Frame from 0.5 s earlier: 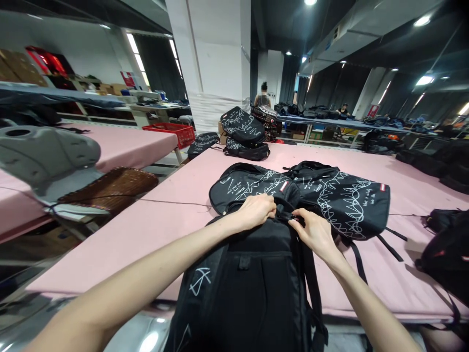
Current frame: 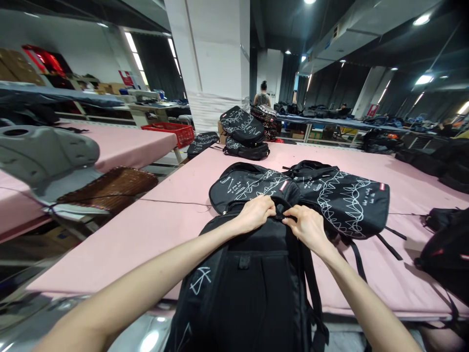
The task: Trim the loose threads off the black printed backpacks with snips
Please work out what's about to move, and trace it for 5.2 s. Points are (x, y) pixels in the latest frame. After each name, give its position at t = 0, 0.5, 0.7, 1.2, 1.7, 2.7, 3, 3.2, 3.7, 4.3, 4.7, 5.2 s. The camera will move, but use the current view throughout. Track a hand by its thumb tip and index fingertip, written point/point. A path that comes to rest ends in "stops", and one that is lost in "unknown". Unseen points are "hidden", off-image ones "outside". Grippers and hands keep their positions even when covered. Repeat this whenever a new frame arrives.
black backpack with white printed straps: (245, 286) (245, 288) (247, 298) (244, 314) (243, 330) (226, 315) (224, 319) (226, 321) (230, 318) (220, 332) (224, 327) (229, 339)
small black thread snips: (290, 218) (308, 230) (332, 235) (344, 338) (350, 345) (303, 333) (300, 327) (300, 323) outside outside (209, 312) (252, 251)
left hand: (275, 212)/(274, 216) (280, 201)/(287, 187) (308, 213)/(299, 218) (289, 204)/(270, 202) (288, 205)/(270, 207) (170, 231)/(172, 214) (169, 226)/(179, 230) (169, 224)/(186, 229) (168, 224)/(181, 226) (170, 224)/(181, 227) (168, 225)/(178, 227) (230, 243)/(234, 244)
right hand: (284, 219)/(283, 216) (299, 231)/(300, 217) (310, 237)/(304, 230) outside/(313, 343) outside/(319, 342) (284, 334)/(284, 307) (283, 329)/(285, 307) (281, 328)/(287, 304) outside outside outside (260, 247)/(251, 247)

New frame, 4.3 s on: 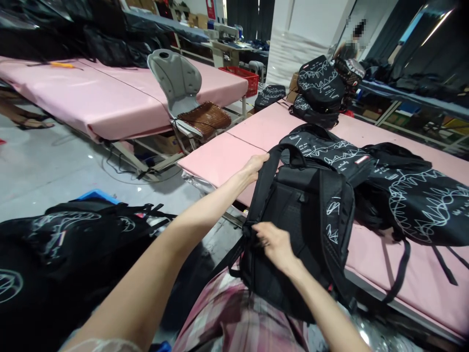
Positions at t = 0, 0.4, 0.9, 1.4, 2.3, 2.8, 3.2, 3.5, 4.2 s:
black backpack with white printed straps: (297, 235) (298, 234) (300, 242) (302, 250) (324, 253) (324, 253) (324, 246) stops
small black thread snips: (258, 240) (290, 221) (327, 200) (330, 247) (349, 255) (340, 259) (362, 265) hidden hidden
left hand: (271, 155)/(277, 160) (271, 155)/(276, 159) (314, 186)/(312, 189) (321, 202)/(312, 204) (308, 261)/(312, 261) (312, 270)/(318, 267) (334, 237)/(328, 238) (346, 245)/(340, 246) (336, 237)/(332, 241)
right hand: (267, 239)/(253, 231) (253, 262)/(235, 255) (337, 200)/(326, 197) (335, 237)/(330, 240) (343, 260)/(342, 247) (336, 258)/(331, 256) (360, 263)/(353, 257) (357, 262)/(351, 259) (357, 254)/(351, 251)

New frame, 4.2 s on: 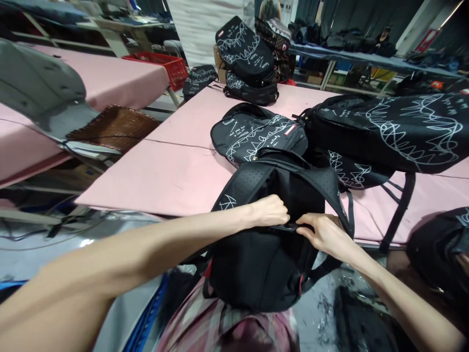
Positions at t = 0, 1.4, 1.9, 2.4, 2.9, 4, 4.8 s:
black backpack with white printed straps: (270, 235) (269, 232) (265, 230) (254, 228) (251, 226) (261, 224) (264, 223)
small black thread snips: hidden hidden hidden hidden hidden (302, 282) (301, 257)
left hand: (281, 217)/(278, 222) (279, 213)/(274, 217) (268, 211)/(267, 215) (252, 211)/(258, 218) (251, 209)/(255, 216) (279, 255)/(286, 251) (282, 245)/(279, 245)
right hand: (299, 228)/(295, 226) (297, 224)/(293, 225) (294, 210)/(288, 208) (270, 204)/(273, 207) (263, 204)/(267, 211) (288, 278)/(293, 284) (302, 259)/(303, 252)

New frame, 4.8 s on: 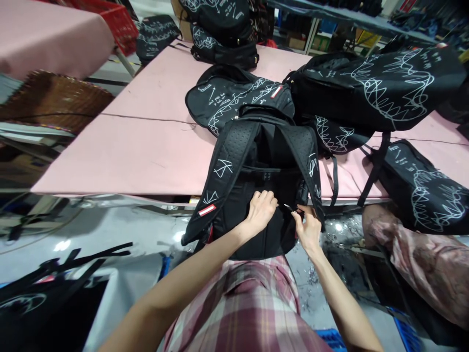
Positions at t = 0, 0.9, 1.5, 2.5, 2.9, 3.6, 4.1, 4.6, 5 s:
black backpack with white printed straps: (258, 188) (248, 188) (248, 186) (245, 191) (201, 218) (213, 213) (220, 214) (211, 212) (212, 201)
small black thread snips: (295, 211) (281, 234) (321, 234) (288, 205) (272, 191) (305, 208) (295, 209) (266, 144) (272, 143)
left hand: (278, 204)/(274, 205) (278, 229)/(269, 242) (298, 212)/(293, 214) (212, 202)/(216, 201) unknown
right hand: (296, 212)/(296, 208) (280, 234)/(279, 230) (318, 236)/(317, 231) unknown

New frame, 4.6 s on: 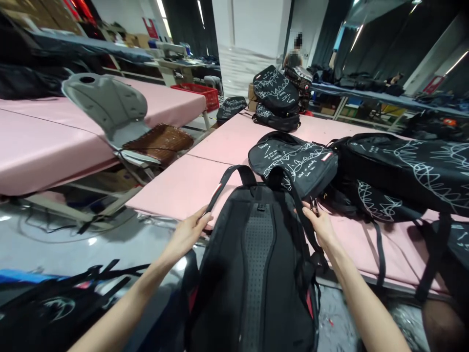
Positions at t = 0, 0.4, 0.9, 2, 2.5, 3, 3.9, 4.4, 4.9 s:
black backpack with white printed straps: (256, 269) (256, 254) (253, 261) (252, 264) (246, 258) (251, 262) (252, 262) (257, 260) (258, 268)
small black thread snips: (315, 208) (318, 206) hidden (341, 260) outside outside (352, 316) outside outside
left hand: (212, 214)/(211, 206) (213, 196)/(226, 203) (211, 197)/(228, 202) (167, 289)/(168, 285) unknown
right hand: (303, 208)/(300, 202) (305, 205)/(300, 205) (304, 208)/(298, 207) (326, 257)/(320, 257) outside (356, 331)/(352, 321) (341, 311)/(336, 314) outside outside

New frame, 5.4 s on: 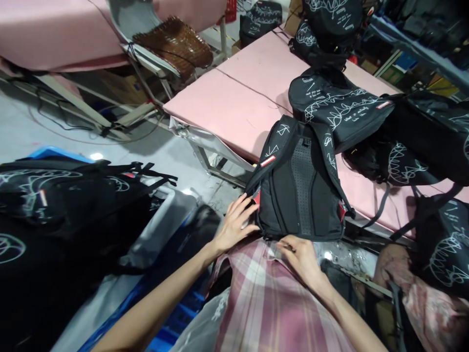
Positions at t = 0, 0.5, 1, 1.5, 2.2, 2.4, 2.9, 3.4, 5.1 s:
small black thread snips: (286, 246) (280, 248) (316, 226) (319, 225) (347, 215) (359, 208) (306, 156) (288, 138) (292, 148)
left hand: (257, 226)/(257, 208) (258, 204)/(256, 207) (279, 188)/(270, 179) (288, 184)/(285, 187) (260, 139)/(257, 135) (266, 138)/(265, 135) (280, 138)/(277, 137) (276, 132)/(272, 136) (264, 142)/(266, 140)
right hand: (280, 243)/(276, 245) (287, 241)/(274, 233) (311, 221)/(304, 219) (313, 219)/(305, 218) (339, 215)/(345, 224) (351, 206)/(349, 211) (303, 158)/(303, 150) (290, 140)/(289, 138) (292, 149)/(289, 147)

